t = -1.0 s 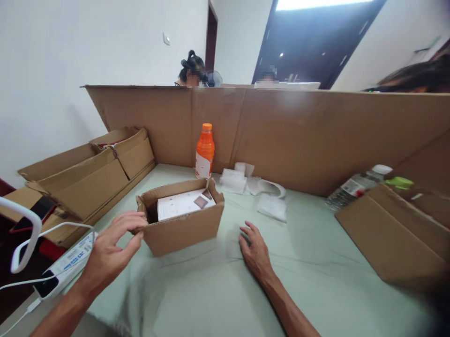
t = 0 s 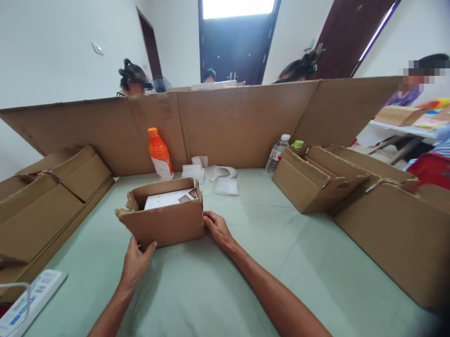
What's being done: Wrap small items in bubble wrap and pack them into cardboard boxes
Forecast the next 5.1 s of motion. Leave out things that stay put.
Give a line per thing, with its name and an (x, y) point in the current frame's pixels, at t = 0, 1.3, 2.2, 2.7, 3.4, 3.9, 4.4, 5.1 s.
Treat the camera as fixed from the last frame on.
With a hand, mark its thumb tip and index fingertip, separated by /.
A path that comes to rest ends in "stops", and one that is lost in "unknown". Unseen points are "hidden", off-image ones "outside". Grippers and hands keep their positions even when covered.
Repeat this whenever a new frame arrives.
open cardboard box with white package: (165, 217) (176, 210) (172, 212) stops
bubble wrap strip: (222, 172) (234, 222) (210, 293) (209, 289) (205, 299) (203, 290) (203, 304) (198, 316)
left hand: (155, 239)/(146, 230) (159, 238)/(150, 225) (187, 330)/(192, 301) (189, 316)/(192, 289) (188, 325)/(192, 302) (189, 318)/(193, 297) (189, 307)/(190, 289) (189, 311)/(186, 276)
right hand: (203, 216)/(197, 215) (248, 238)/(245, 233) outside outside/(211, 332) outside/(220, 328) (217, 323)/(206, 312) (216, 332)/(209, 318) (209, 332)/(210, 285)

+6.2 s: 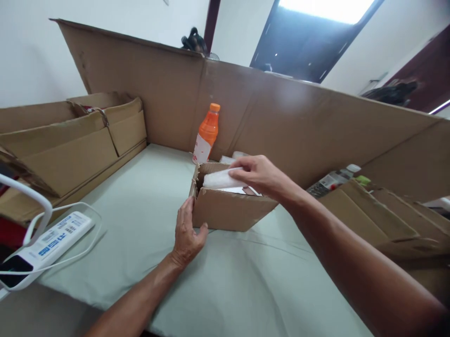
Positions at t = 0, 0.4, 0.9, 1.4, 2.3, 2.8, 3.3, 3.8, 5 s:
open cardboard box with white package: (231, 203) (229, 204) (226, 205) (229, 204) (262, 236) (256, 273) (353, 310) outside (443, 315)
bubble wrap strip: (224, 179) (208, 174) (199, 182) (202, 182) (226, 203) (226, 203) (226, 203) hidden hidden
left hand: (201, 222)/(194, 197) (200, 221)/(193, 197) (199, 221)/(193, 197) (199, 221)/(194, 197) (216, 251)/(213, 224) (220, 285)/(211, 260) (252, 303)/(250, 275) (255, 318)/(260, 305) (247, 321)/(259, 311)
right hand: (232, 173)/(230, 177) (215, 164)/(209, 165) (202, 176)/(200, 176) (205, 173)/(202, 177) (284, 267)/(285, 252) unknown

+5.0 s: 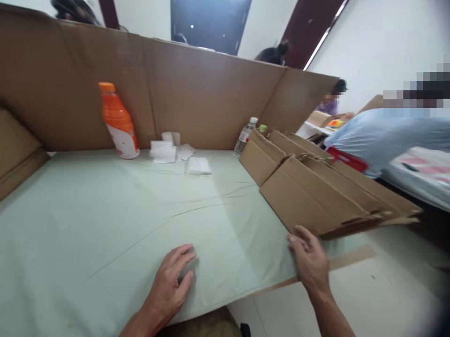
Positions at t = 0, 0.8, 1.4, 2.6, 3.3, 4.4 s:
open cardboard box with red packets: (14, 145) (14, 145) outside (122, 199) (117, 191) (109, 189)
bubble wrap strip: (199, 166) (199, 166) (199, 166) (199, 166) (195, 164) (177, 237)
left hand: (185, 270)/(195, 257) (13, 190)/(5, 170) outside (98, 227)/(87, 215) (99, 222)/(88, 215) (175, 244)/(180, 229)
right hand: (288, 236)/(291, 228) (165, 231)/(160, 222) (166, 230)/(161, 224) (167, 230)/(165, 210) (199, 179)/(194, 175) (192, 229)/(177, 242)

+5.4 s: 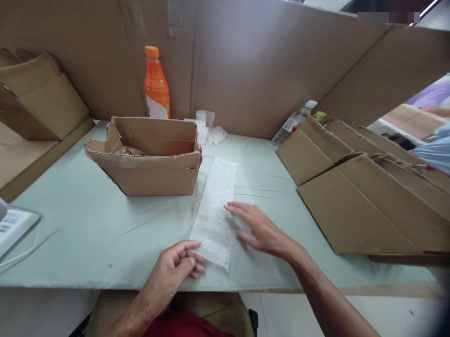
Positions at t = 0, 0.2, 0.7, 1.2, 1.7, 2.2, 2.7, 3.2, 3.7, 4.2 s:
bubble wrap strip: (215, 212) (219, 202) (223, 194) (222, 197) (225, 207) (225, 210) (225, 210) (226, 211) (229, 221) (226, 225)
left hand: (201, 255)/(201, 244) (206, 236)/(206, 225) (199, 239)/(211, 227) (202, 225)/(211, 222) (207, 223)/(215, 219) (208, 230)/(215, 228) (212, 232)/(218, 221) (212, 226)/(218, 215) (214, 228)/(218, 224) (209, 229)/(215, 228)
right hand: (239, 226)/(223, 207) (230, 242)/(219, 222) (233, 214)/(233, 198) (225, 224)/(218, 223) (230, 244)/(223, 234) (236, 239)/(230, 232) (232, 235)/(227, 230) (233, 235)/(229, 227) (232, 242)/(229, 229) (234, 241)/(231, 227)

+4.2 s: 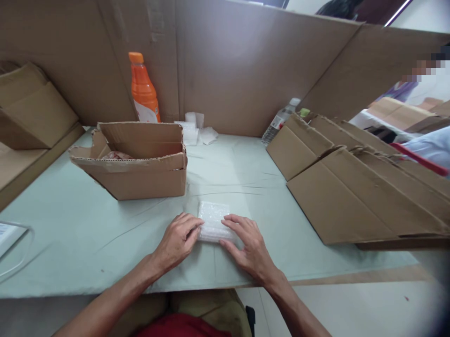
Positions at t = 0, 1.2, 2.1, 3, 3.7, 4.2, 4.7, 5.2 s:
bubble wrap strip: (214, 222) (212, 222) (202, 229) (200, 245) (212, 256) (211, 249) (206, 245) (210, 233)
left hand: (199, 228)/(206, 226) (199, 221)/(205, 217) (201, 235)/(190, 215) (205, 248)/(201, 223) (215, 256)/(206, 224) (210, 263)/(218, 242) (203, 258)/(212, 245) (196, 241)/(201, 229)
right hand: (223, 237)/(220, 224) (220, 232)/(216, 221) (213, 240)/(211, 234) (205, 254)/(206, 224) (214, 253)/(211, 234) (216, 245)/(212, 224) (212, 235)/(212, 231) (219, 223)/(218, 218)

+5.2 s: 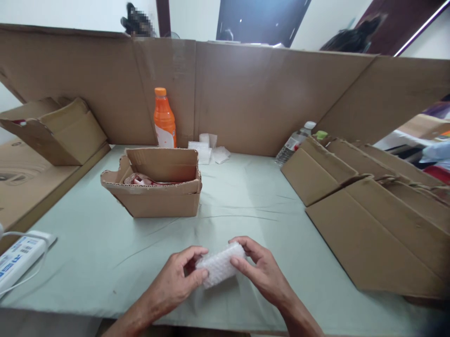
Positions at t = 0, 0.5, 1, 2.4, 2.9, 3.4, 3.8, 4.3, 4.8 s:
open cardboard box with red packets: (158, 185) (158, 185) (158, 185) (159, 184) (158, 182) (163, 185) (235, 210) (249, 205) (286, 173)
bubble wrap strip: (221, 265) (226, 260) (227, 257) (181, 167) (179, 178) (239, 199) stops
left hand: (206, 273)/(211, 258) (195, 248)/(201, 240) (189, 226)/(196, 217) (136, 204)/(147, 197) (134, 204)/(139, 191) (139, 204)/(133, 192) (195, 212)/(196, 200) (225, 200)/(218, 192) (271, 198)/(268, 185)
right hand: (231, 255)/(229, 249) (237, 250)/(234, 244) (236, 249)/(234, 243) (171, 163)/(169, 157) (172, 170)/(174, 172) (192, 204)/(194, 188) (259, 244)/(266, 226) (274, 245)/(296, 211) (293, 216)/(295, 206)

